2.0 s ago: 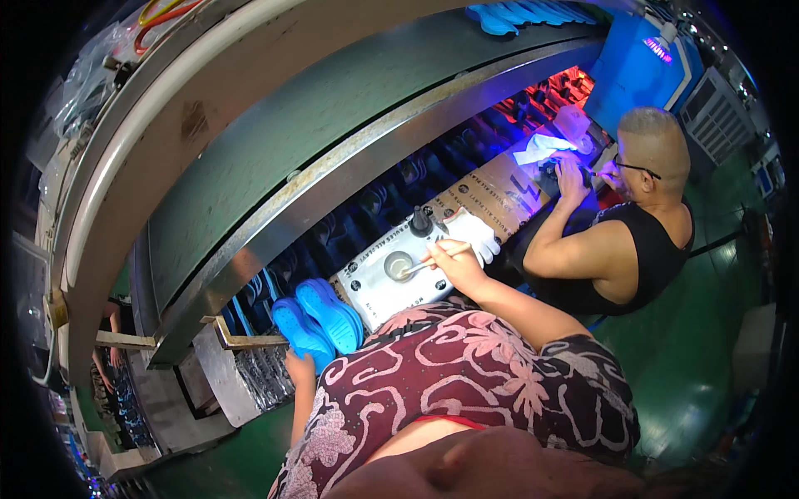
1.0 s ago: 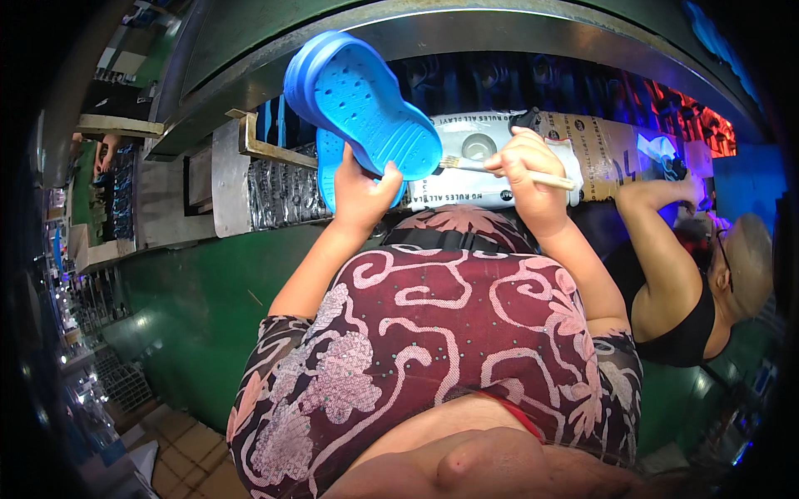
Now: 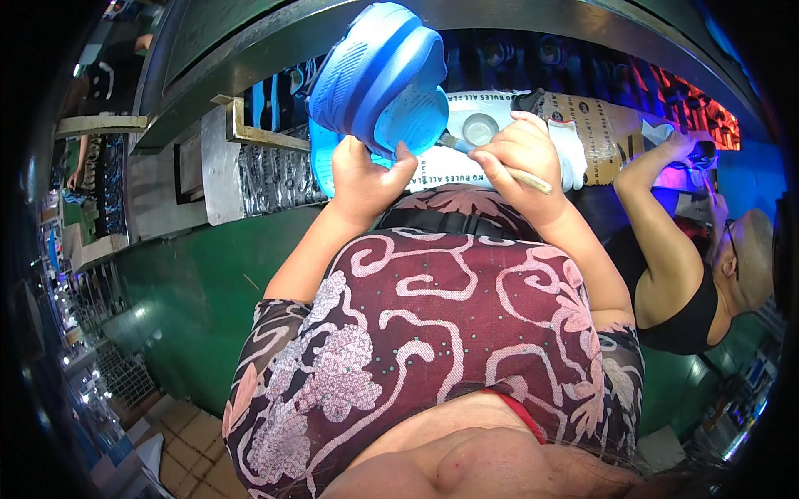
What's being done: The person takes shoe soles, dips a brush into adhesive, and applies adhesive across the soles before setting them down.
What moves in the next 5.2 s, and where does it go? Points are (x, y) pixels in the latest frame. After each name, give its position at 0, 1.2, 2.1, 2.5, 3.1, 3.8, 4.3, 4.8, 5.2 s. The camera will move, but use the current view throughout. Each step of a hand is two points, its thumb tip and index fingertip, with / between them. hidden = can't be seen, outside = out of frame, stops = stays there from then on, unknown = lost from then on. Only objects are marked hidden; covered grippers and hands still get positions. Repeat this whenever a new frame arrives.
wooden-handled glue brush: (494, 163) (595, 205) (538, 174) (543, 166) (501, 132) (534, 136) (502, 164) stops
stack of blue shoe soles: (380, 85) (572, 77) hidden hidden hidden hidden hidden hidden hidden
stack of blue shoe soles: (393, 151) (393, 151) (393, 151) (370, 139) (444, 160) (449, 211) (399, 111) (391, 102) (392, 97)
left hand: (402, 148)/(391, 116) (542, 93)/(544, 73) (347, 167)/(336, 151) (367, 158)/(355, 149) (359, 181)/(362, 167) (390, 152)/(363, 129) (415, 143)/(403, 117) (413, 143)/(401, 118) (416, 141)/(399, 112)
right hand: (479, 157)/(489, 160) (590, 179)/(575, 186) (542, 160)/(526, 167) (545, 148)/(532, 156) (495, 130)/(496, 130) (536, 123)/(521, 129) (495, 151)/(492, 157) (492, 143)/(491, 149) (492, 151)/(488, 154)

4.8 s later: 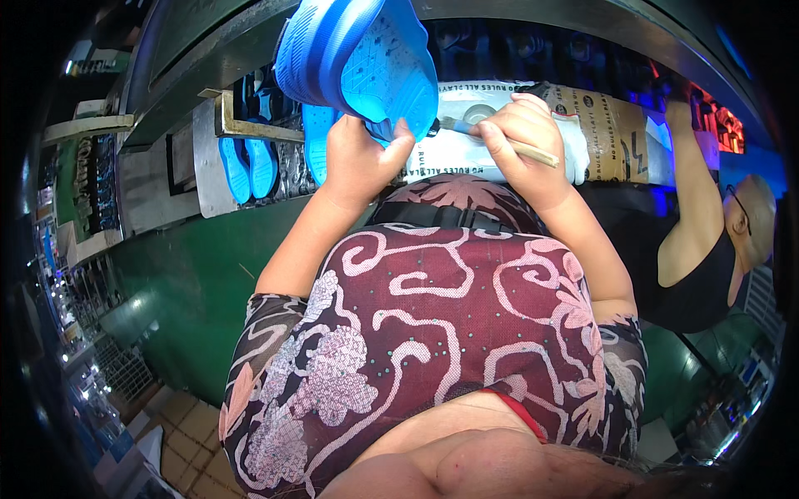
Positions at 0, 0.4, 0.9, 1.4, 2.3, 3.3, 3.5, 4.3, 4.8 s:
wooden-handled glue brush: (497, 141) (498, 146) (497, 148) (544, 140) (559, 168) (529, 139) (506, 137) (480, 144) (488, 149)
stack of blue shoe soles: (362, 62) (367, 62) (374, 74) (352, 51) hidden hidden hidden hidden hidden
stack of blue shoe soles: (318, 143) (318, 143) (318, 143) (318, 143) (318, 143) (294, 146) (309, 107) (342, 76) (325, 79)
left hand: (404, 127)/(391, 101) (407, 125)/(389, 95) (407, 133)/(389, 101) (397, 120)/(373, 85) (431, 43)/(439, 29) (345, 177)/(338, 163) (362, 151)/(347, 134) (392, 143)/(380, 121) (390, 138)/(378, 116)
right hand: (486, 127)/(486, 134) (486, 136)/(483, 139) (487, 134)/(482, 143) (531, 121)/(528, 131) (565, 151)/(548, 157) (534, 119)/(517, 131) (505, 114)/(489, 131) (462, 130)/(471, 141) (471, 137)/(467, 148)

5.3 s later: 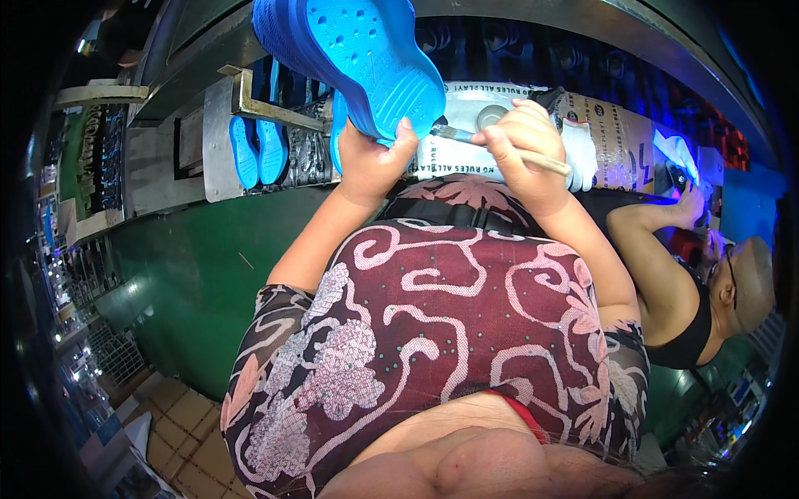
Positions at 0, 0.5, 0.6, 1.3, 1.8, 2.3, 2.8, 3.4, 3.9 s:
wooden-handled glue brush: (502, 148) (534, 140) (555, 142) (584, 188) (555, 174) (561, 171) (507, 128) (512, 125) (533, 143)
stack of blue shoe soles: (391, 126) (391, 126) (391, 126) (391, 126) (391, 126) (379, 105) (419, 130) (440, 172) (372, 50)
left hand: (407, 122)/(394, 96) (401, 119)/(393, 95) (402, 118)/(391, 90) outside (358, 136)/(353, 117) (372, 132)/(361, 124) (356, 177)/(356, 158) (348, 170)/(336, 152) (414, 120)/(394, 89)
right hand: (493, 128)/(488, 142) (521, 117)/(514, 130) (547, 119)/(535, 130) (594, 170)/(574, 174) (558, 156)/(540, 162) (566, 154)/(548, 161) (499, 124)/(500, 124) (507, 116)/(503, 121) (541, 125)/(518, 131)

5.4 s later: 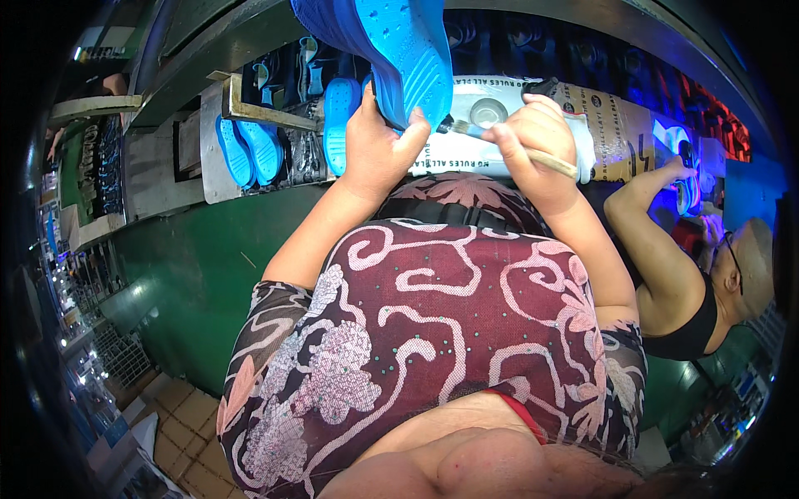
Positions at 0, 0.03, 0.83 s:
stack of blue shoe soles: (385, 50) (383, 51) (369, 53)

